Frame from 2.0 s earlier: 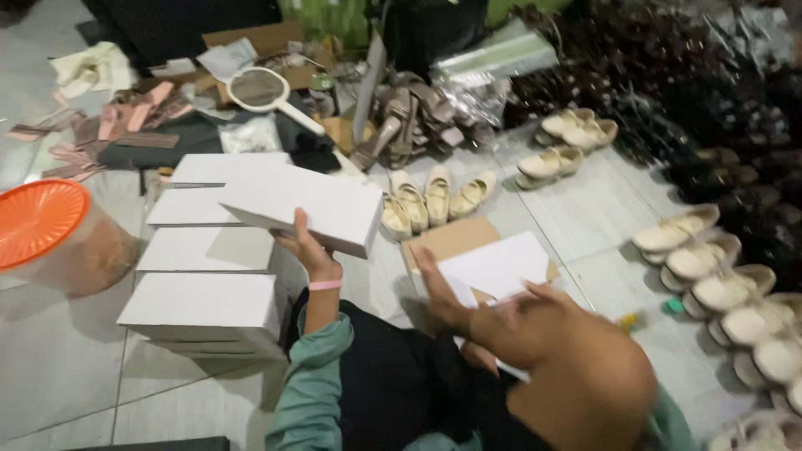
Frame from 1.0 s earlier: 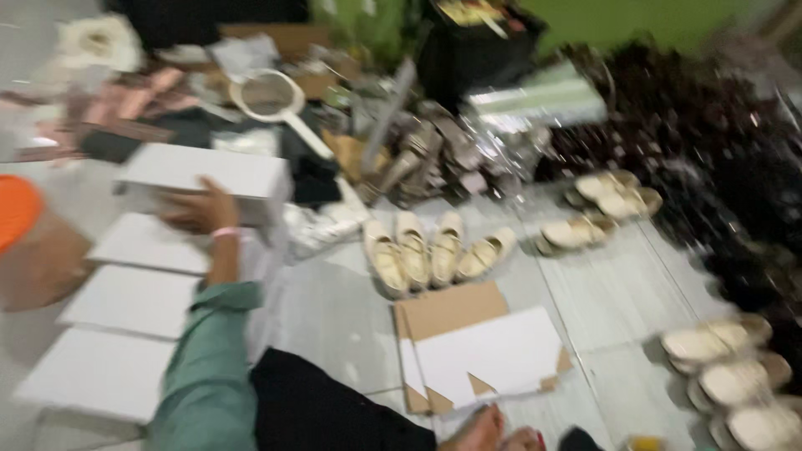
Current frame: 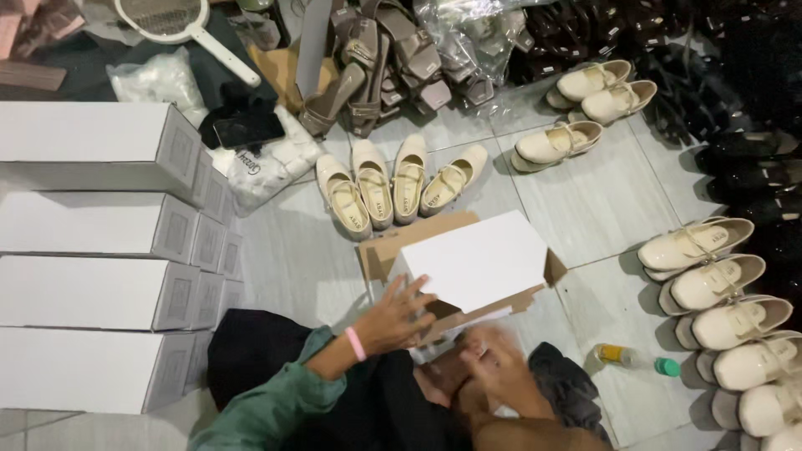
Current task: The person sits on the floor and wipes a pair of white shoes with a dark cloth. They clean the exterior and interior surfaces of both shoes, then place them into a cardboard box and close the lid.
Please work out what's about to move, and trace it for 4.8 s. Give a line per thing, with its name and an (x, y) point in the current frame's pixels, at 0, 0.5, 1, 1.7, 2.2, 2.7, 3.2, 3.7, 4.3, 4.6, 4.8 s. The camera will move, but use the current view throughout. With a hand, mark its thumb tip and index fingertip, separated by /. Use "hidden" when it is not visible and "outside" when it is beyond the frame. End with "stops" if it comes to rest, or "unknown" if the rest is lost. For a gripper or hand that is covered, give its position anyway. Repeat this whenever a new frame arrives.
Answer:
folding cardboard shoebox, brown inside: (476, 266) (446, 301) (444, 308) (444, 313) (450, 300) (443, 265) (448, 277) stops
cream strap shoe: (558, 140) (558, 140) (558, 140) (558, 140) (558, 140) (558, 140) (558, 140) (559, 157) (577, 295) (575, 311) (576, 308)
left hand: (421, 341)/(432, 321) (400, 302)/(382, 270) (403, 305)/(412, 297) (410, 322)/(403, 314) (360, 269)/(374, 260) (365, 250)/(370, 246) (336, 281)/(319, 274) (336, 286)/(319, 283) (334, 284)/(316, 282) stops
right hand: (464, 357)/(469, 338) (460, 306)/(471, 303) (491, 307)/(504, 295) (492, 318)/(502, 297) (497, 310)/(511, 306) (492, 312)/(501, 281) (563, 181)/(558, 193) (560, 172)/(569, 169) (579, 309)/(588, 296) (562, 319)/(578, 291) (564, 293)/(571, 257)

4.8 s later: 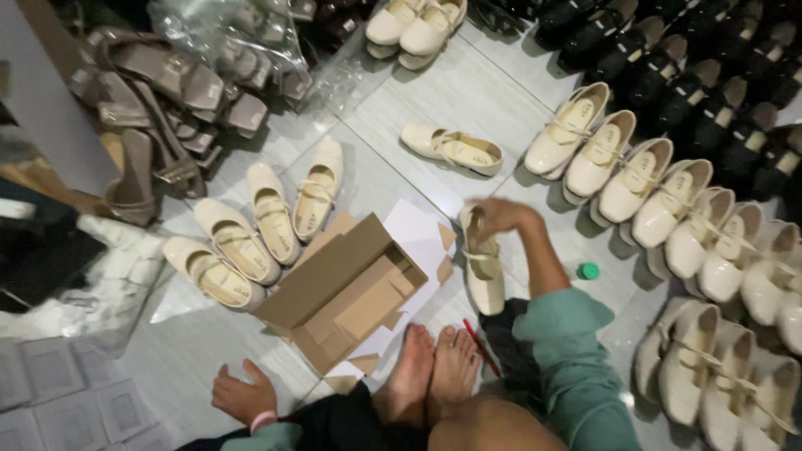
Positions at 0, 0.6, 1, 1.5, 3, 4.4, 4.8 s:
cream strap shoe: (482, 259) (505, 280) stops
cream strap shoe: (451, 149) (466, 190) (468, 337) (440, 351) (462, 332) (447, 344) (446, 341)
dark cloth: (508, 345) (508, 345) (508, 345) (554, 395) (517, 363) (580, 371) (561, 361)
small plastic bottle with green cap: (579, 271) (579, 271) (579, 271) (579, 271) (579, 271) (579, 271) (592, 295)
left hand: (246, 357)/(222, 364) (286, 367)/(271, 361) (405, 387)/(418, 338) (416, 395)/(392, 376) (462, 347)/(456, 346) (466, 371)/(454, 360) (436, 385)/(429, 361)
right hand: (476, 233)/(467, 193) (496, 220)/(492, 222) (530, 338)/(533, 349) (561, 359)/(567, 349) (583, 329)/(568, 326) (633, 335)/(654, 332) (594, 295)/(621, 295)

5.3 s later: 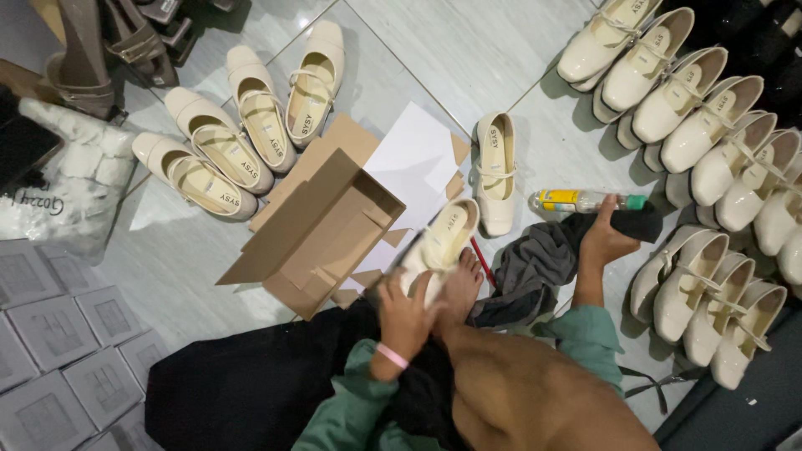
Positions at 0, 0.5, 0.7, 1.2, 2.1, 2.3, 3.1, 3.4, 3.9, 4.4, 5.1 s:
cream strap shoe: (439, 248) (451, 261) (440, 261) (451, 261) (450, 262) (449, 265) (449, 266) (450, 267) (447, 267) (448, 265) (445, 261)
dark cloth: (545, 261) (541, 240) (542, 240) (540, 243) (520, 246) (516, 240) (520, 238) (525, 237) (522, 234) (524, 228) (524, 226)
small plastic bottle with green cap: (586, 200) (642, 195) (633, 189) (588, 177) (574, 160) stops
left hand: (445, 304)/(426, 273) (446, 267)/(442, 223) (426, 258)/(423, 221) (444, 263)/(435, 226) (446, 268)/(434, 230) (445, 269)/(432, 229) (439, 271)/(432, 233) stops
right hand: (610, 191)/(624, 199) (655, 199)/(641, 181) (661, 202)/(644, 189) (599, 175)/(620, 181) (468, 262)/(480, 258) (462, 255)/(473, 251) (466, 255)/(476, 253) (467, 256)/(477, 254) (462, 250)/(469, 246) (460, 264)/(469, 258) (458, 255)/(466, 248)

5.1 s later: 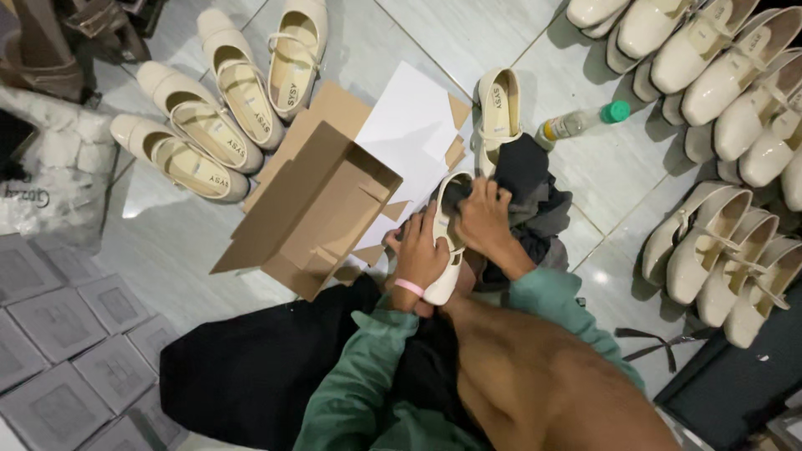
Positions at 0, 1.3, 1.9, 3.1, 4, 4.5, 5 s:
cream strap shoe: (447, 237) (463, 182) (450, 182) (446, 203) (390, 185) stops
dark cloth: (529, 197) (549, 220) (529, 211) (537, 215) (526, 209) (481, 187) (483, 185)
small plastic bottle with green cap: (584, 121) (584, 121) (560, 123) (617, 148) (545, 140) stops
left hand: (440, 245)/(432, 208) (459, 209)/(475, 192) (459, 246)/(426, 203) (454, 246)/(454, 196) (423, 245)/(406, 222) stops
right hand: (460, 230)/(469, 222) (592, 156)/(661, 147) (566, 125)/(592, 121) (640, 156)/(623, 151) (580, 145)/(601, 144) (396, 195)/(412, 188) (405, 204)/(416, 190)

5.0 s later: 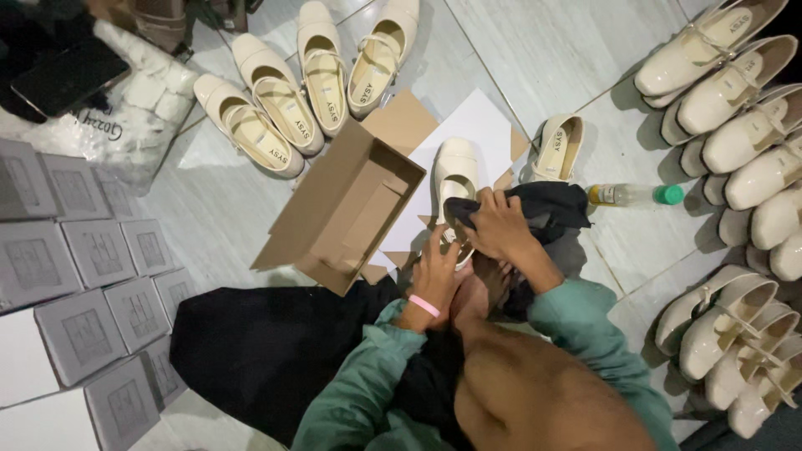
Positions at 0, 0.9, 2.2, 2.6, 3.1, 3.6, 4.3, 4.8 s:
dark cloth: (541, 219) (539, 222) (530, 217) (535, 225) (535, 214) (548, 232) (587, 251) (575, 253)
left hand: (469, 262)/(459, 242) (468, 265)/(453, 241) (468, 263)/(452, 235) (466, 267)/(453, 238) (464, 267)/(454, 244) (435, 289)/(429, 268) (434, 281)/(449, 268) (491, 244)/(468, 210)
right hand: (460, 219)/(472, 209) (457, 223)/(470, 213) (451, 220)/(462, 207) (495, 206)/(502, 199) (459, 219)/(467, 206) (555, 216)/(547, 206) (659, 213)/(672, 213) (636, 191)/(656, 199)

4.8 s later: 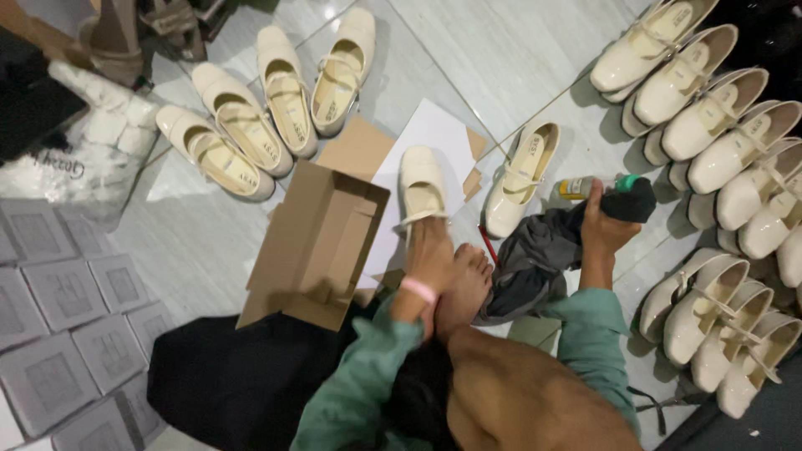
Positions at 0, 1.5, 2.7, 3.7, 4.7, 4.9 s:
cream strap shoe: (424, 200) (403, 214) (405, 222) (410, 229) (403, 217) (400, 230)
dark cloth: (545, 251) (548, 247) (478, 254) (486, 256) (479, 253) (490, 252)
left hand: (462, 249)/(437, 217) (400, 271)/(397, 262) (357, 275)/(404, 256) (382, 273)/(397, 263) (436, 248)/(418, 211) (432, 252)/(418, 219)
right hand: (595, 187)/(615, 193) (596, 202)/(612, 201) (450, 279)/(457, 267) (455, 258)/(459, 244) (440, 242)/(445, 224) (436, 227)/(452, 221)

